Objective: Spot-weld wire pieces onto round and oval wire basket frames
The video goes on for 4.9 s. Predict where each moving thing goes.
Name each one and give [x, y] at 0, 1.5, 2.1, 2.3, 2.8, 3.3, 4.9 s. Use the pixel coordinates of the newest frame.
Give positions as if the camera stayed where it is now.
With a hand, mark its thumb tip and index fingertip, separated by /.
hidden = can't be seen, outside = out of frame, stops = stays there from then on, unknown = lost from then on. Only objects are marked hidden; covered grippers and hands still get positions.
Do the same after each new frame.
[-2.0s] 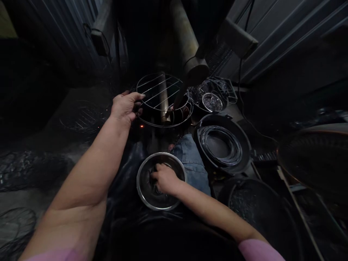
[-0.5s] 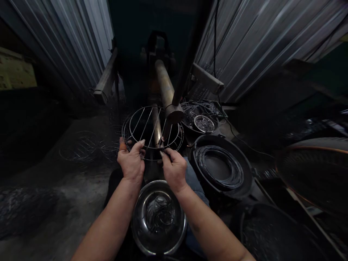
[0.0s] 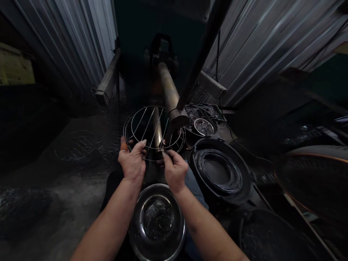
left hand: [147, 141]/[133, 137] [141, 132]/[130, 131] [141, 141]/[131, 142] [142, 144]/[131, 145] [147, 143]/[134, 145] [145, 139]/[133, 142] unknown
right hand: [164, 154]/[162, 154] [157, 209]/[156, 208] [163, 213]/[160, 211] [165, 206]/[157, 204] [166, 153]/[162, 153] [165, 151]/[165, 152] [163, 184]/[158, 179]

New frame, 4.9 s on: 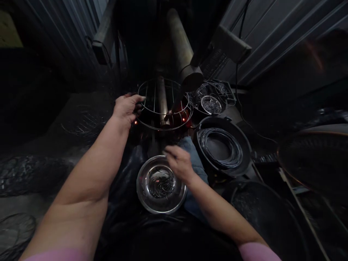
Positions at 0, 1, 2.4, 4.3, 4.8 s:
round wire basket frame: hidden [162, 111] [158, 102] [160, 103] [161, 104]
short wire piece: [164, 152] [197, 173] [168, 122] hidden hidden
right hand: [166, 153]/[161, 149] [202, 174]/[201, 175] [170, 124]/[167, 124] [156, 189]/[155, 188] [155, 194]/[153, 190]

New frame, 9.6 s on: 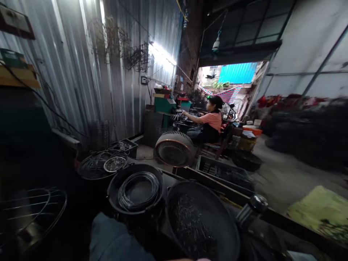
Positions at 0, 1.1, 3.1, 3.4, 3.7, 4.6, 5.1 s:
short wire piece: hidden hidden [36, 254] outside outside [14, 258] [12, 253]

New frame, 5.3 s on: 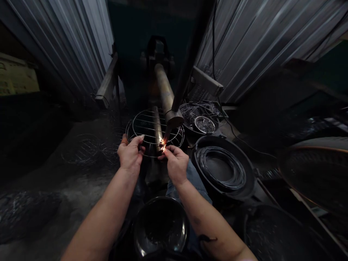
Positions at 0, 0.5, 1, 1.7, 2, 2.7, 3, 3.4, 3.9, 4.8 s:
short wire piece: hidden hidden hidden [170, 174] [166, 152] [164, 148] [163, 147] [164, 146] hidden hidden
left hand: [144, 135]/[133, 137] [142, 131]/[131, 126] [142, 133]/[130, 130] [147, 141]/[134, 141] [149, 141]/[135, 140] [146, 138]/[135, 137] [145, 136]/[133, 136] [146, 136]/[134, 137] [138, 128]/[127, 124] [142, 140]/[131, 141]
right hand: [164, 146]/[164, 148] [159, 222]/[153, 222] [169, 238]/[165, 237] [173, 177]/[166, 175] [168, 154]/[163, 153] [165, 151]/[164, 152] [164, 149]/[163, 149] [165, 146]/[163, 149] [167, 243]/[165, 237] [179, 228]/[173, 229]

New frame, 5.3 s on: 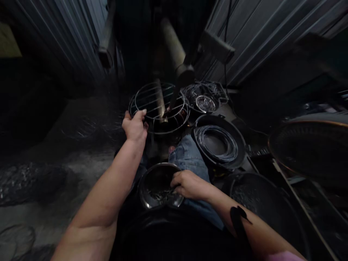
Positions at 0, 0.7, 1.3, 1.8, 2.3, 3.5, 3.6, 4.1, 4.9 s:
round wire basket frame: [159, 107] [158, 98] [158, 99] [159, 99] [159, 101] [159, 102] [159, 102] [159, 102] [154, 102]
short wire piece: [172, 191] [168, 119] [167, 119] [168, 115] hidden hidden hidden hidden hidden
short wire piece: hidden hidden hidden hidden hidden hidden hidden [190, 160] [166, 119]
left hand: [146, 109]/[135, 109] [148, 103]/[136, 104] [147, 102]/[137, 104] [147, 101]/[137, 104] [145, 101]/[132, 99] [159, 165]/[163, 159] [159, 165]/[161, 159] [141, 133]/[132, 126] [139, 101]/[130, 102]
right hand: [176, 187]/[169, 190] [169, 121]/[167, 121] [168, 120]/[167, 121] [169, 117]/[168, 119] unknown

